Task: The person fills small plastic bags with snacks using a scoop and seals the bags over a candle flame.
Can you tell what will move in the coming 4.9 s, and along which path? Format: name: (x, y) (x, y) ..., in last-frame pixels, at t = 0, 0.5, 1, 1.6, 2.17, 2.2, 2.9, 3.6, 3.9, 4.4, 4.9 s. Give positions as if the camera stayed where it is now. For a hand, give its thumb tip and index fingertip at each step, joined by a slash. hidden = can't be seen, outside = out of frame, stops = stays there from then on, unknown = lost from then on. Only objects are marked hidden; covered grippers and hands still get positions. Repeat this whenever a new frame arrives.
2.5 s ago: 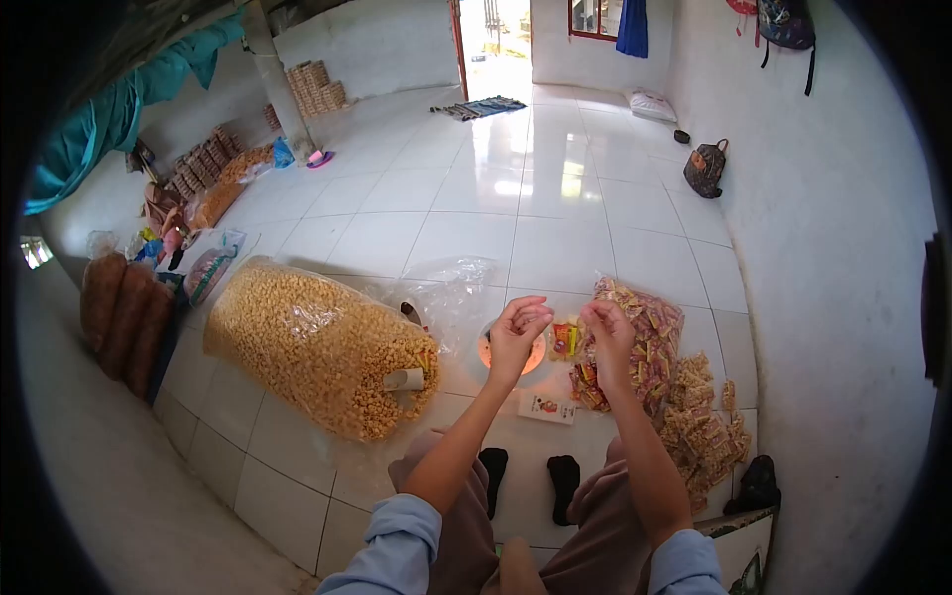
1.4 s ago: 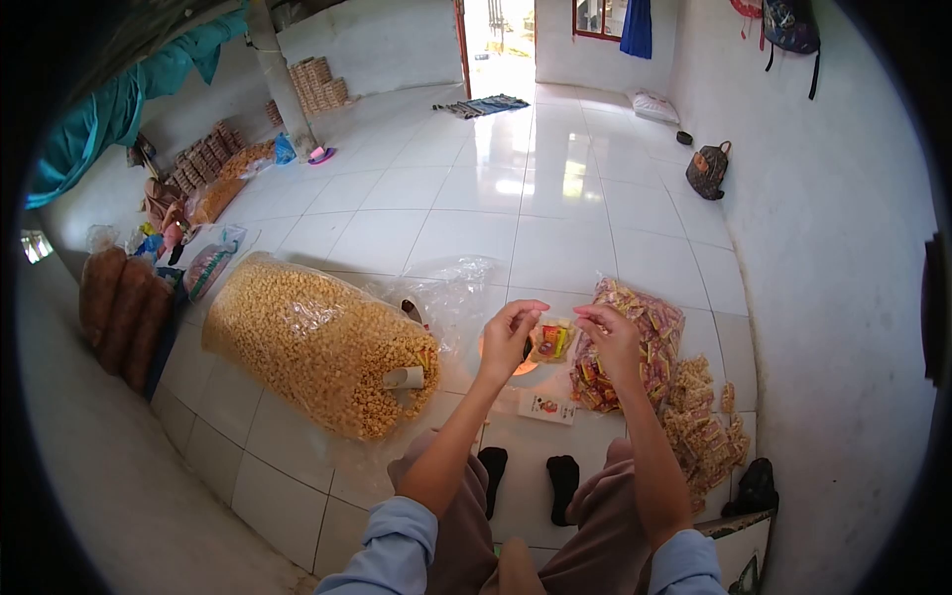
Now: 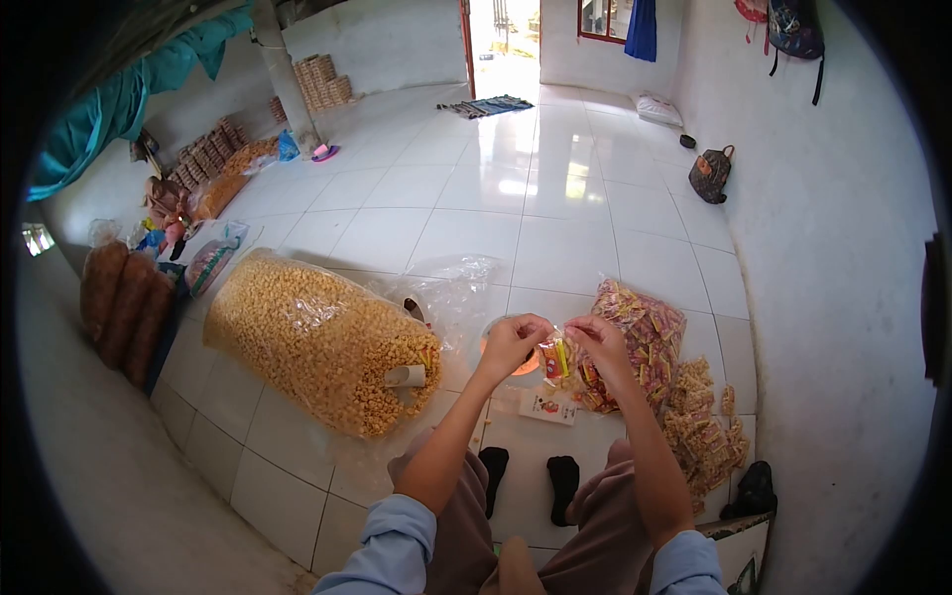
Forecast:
small clear snack bag with red-yellow sachet: (558, 360) (548, 361) (533, 360) (523, 371) (519, 380) (519, 382) (520, 390) (528, 383) (527, 374) (525, 367) (530, 366)
left hand: (545, 331)/(549, 331) (527, 329)/(528, 329) (499, 341)/(505, 340) (502, 355)/(502, 354) (508, 360)/(507, 360) (509, 362)/(508, 363) (510, 370)/(509, 373) (505, 370)/(505, 372) (501, 366)/(503, 367) (500, 362)/(493, 362) (503, 358)/(493, 359)
right hand: (571, 329)/(568, 325) (561, 327)/(556, 326) (538, 334)/(537, 334) (527, 345)/(526, 346) (522, 358)/(522, 359) (522, 359)/(522, 360) (521, 370)/(521, 372) (525, 360)/(526, 363) (523, 354)/(524, 357) stops

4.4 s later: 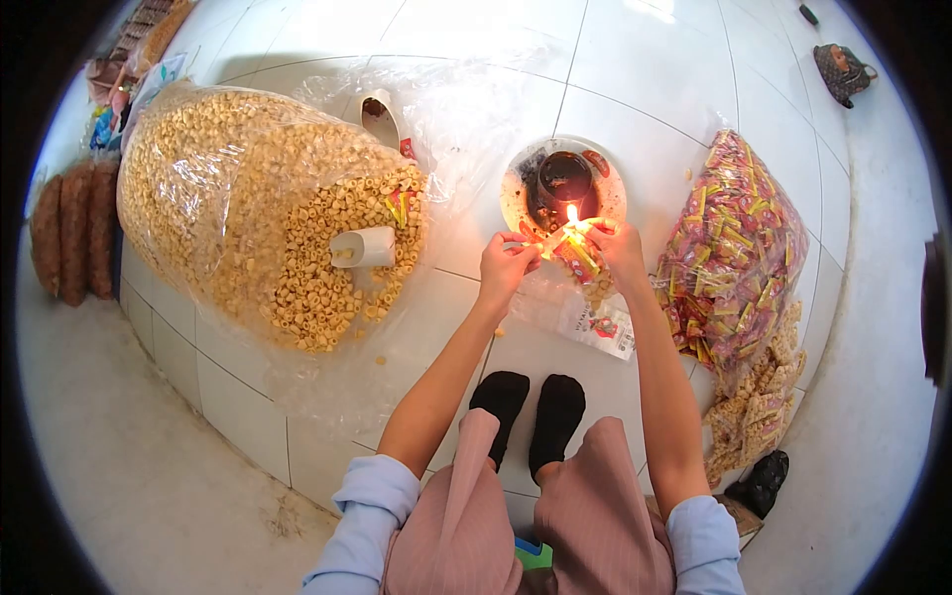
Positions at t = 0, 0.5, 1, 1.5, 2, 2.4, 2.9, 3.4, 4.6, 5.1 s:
small clear snack bag with red-yellow sachet: (583, 262) (592, 258) (595, 302) (607, 393) (584, 382) (575, 319) (584, 315) (577, 285) (581, 261) (595, 266)
left hand: (538, 247)/(524, 240) (544, 236)/(524, 232) (576, 273)/(551, 270) (580, 387)/(542, 414) (570, 338)/(522, 343) (547, 277)/(547, 261) (560, 274)/(564, 278) (548, 246)/(550, 245) (553, 227)/(556, 229) (569, 231)/(572, 232)
right hand: (584, 229)/(581, 228) (592, 224)/(590, 221) (628, 272)/(629, 258) (667, 354)/(681, 333) (635, 328)/(635, 312) (603, 279)/(599, 275) (611, 274)/(605, 274) (602, 245)/(599, 242) (607, 224)/(604, 221) (625, 231)/(620, 228)

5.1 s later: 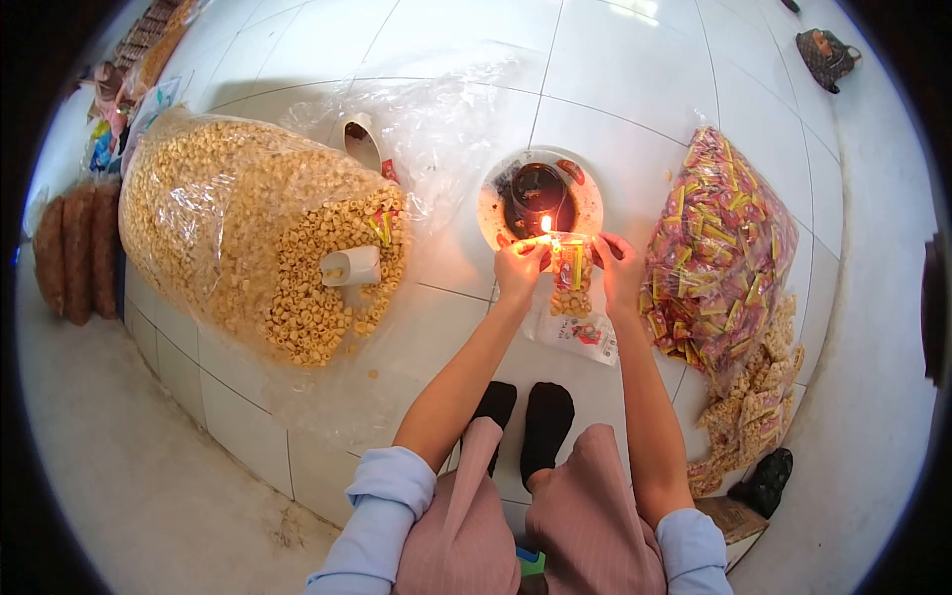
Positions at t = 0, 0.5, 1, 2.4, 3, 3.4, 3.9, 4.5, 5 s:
small clear snack bag with red-yellow sachet: (571, 274) (556, 271) (578, 484) (772, 515) (781, 441) (779, 420) hidden hidden hidden
left hand: (544, 241)/(547, 242) (526, 240)/(530, 242) (546, 430)/(548, 393) (807, 520)/(807, 467) (775, 450)/(774, 428) (769, 417)/(778, 404) (599, 407)/(591, 401) (501, 315)/(490, 296) (509, 306)/(499, 304)
right hand: (599, 238)/(595, 235) (583, 234)/(580, 231) (628, 449)/(641, 433) (727, 555)/(746, 492) (768, 449)/(769, 449) (771, 435)/(777, 441) (682, 450)/(671, 456) (578, 349)/(589, 338) (570, 345)/(585, 333)

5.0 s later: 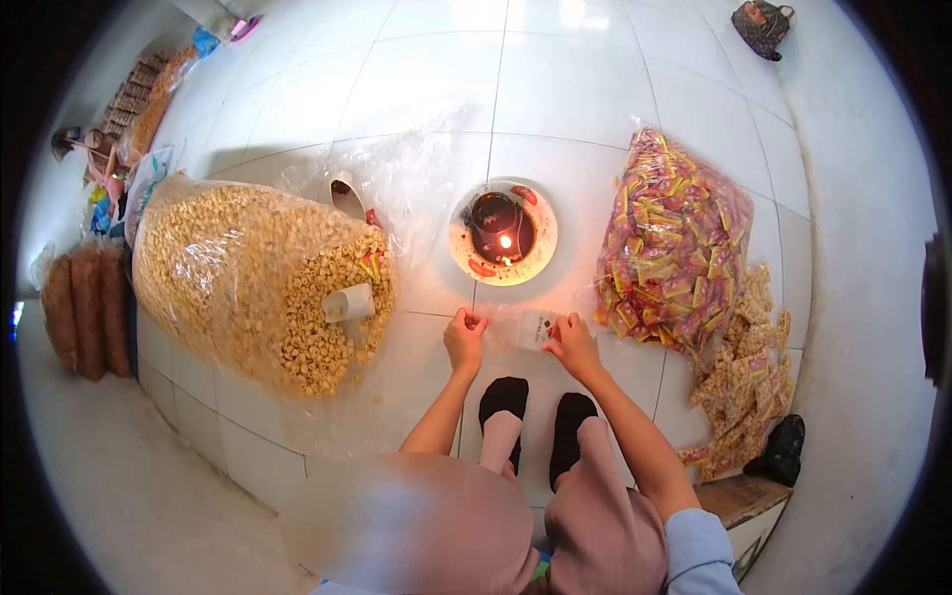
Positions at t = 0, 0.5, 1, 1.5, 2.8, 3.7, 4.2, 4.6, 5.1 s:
small clear plastic snack bag: (503, 326) (500, 324) (608, 277) (639, 414) (558, 426) (325, 468) (280, 445) (241, 406) (295, 373)
left hand: (486, 319)/(478, 319) (455, 323)/(464, 309) (513, 379)/(381, 262) (621, 412)/(574, 392) (465, 409)/(452, 391) (354, 468)/(301, 445) (300, 455)/(246, 444) (264, 410)/(231, 393) (304, 368)/(289, 363)
right hand: (547, 346)/(557, 332) (526, 337)/(541, 305) (695, 293)/(696, 284) (716, 437)/(737, 427) (719, 467)/(682, 429) (329, 466)/(336, 439) (303, 449)/(288, 412) (246, 401)/(243, 383) (349, 321)/(336, 291)

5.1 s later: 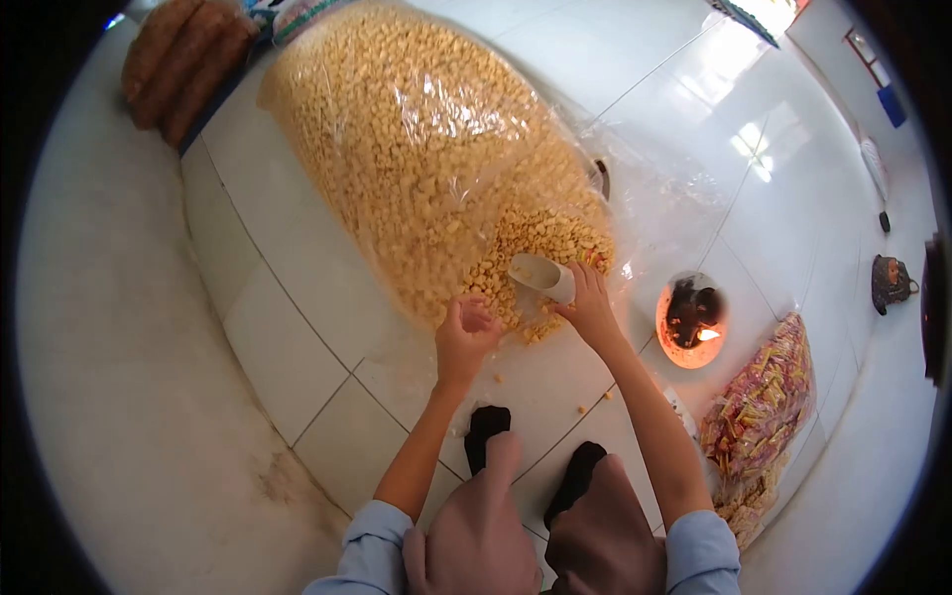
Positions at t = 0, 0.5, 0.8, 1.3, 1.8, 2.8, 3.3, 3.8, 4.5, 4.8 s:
small clear plastic snack bag: (478, 314) (463, 320) (457, 323) (456, 323) (454, 322) (533, 265) (522, 262) stops
white plastic scoop: (541, 275) (597, 280) (575, 292) (574, 278) (505, 303) (581, 244) (562, 238) (562, 232) (547, 273) (545, 276)
left hand: (499, 318)/(482, 299) (482, 323)/(466, 306) (477, 325)/(459, 310) (476, 324)/(457, 310) (474, 327)/(456, 309) (544, 279)/(530, 240) (533, 280)/(516, 232) (529, 272)/(495, 224) (530, 276)/(493, 228) (535, 296)/(496, 233)
right hand: (558, 301)/(570, 267) (619, 286)/(606, 255) (588, 310)/(582, 272) (586, 296)/(582, 255) (506, 319)/(494, 280) (611, 247)/(581, 210) (591, 233)/(565, 199) (588, 230)/(561, 194) (523, 273)/(523, 252) (541, 259)/(542, 256)

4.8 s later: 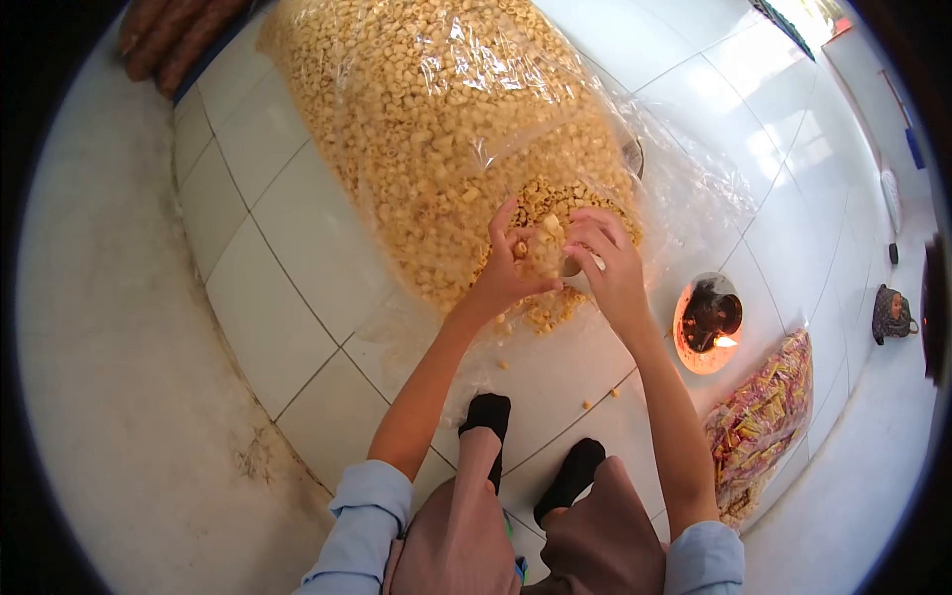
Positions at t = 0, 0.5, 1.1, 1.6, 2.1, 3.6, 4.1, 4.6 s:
small clear plastic snack bag: (544, 247) (588, 268) (589, 275) (663, 311) hidden (755, 464) (826, 565) outside
left hand: (560, 290)/(521, 212) (585, 299)/(580, 259) (595, 294)/(597, 261) (660, 343)/(668, 287) outside/(851, 552) (748, 478)/(757, 462) (803, 582)/(828, 560) outside/(816, 569)
right hand: (577, 253)/(579, 249) (610, 268)/(617, 261) (605, 261)/(612, 251) (701, 294)/(701, 276) unknown

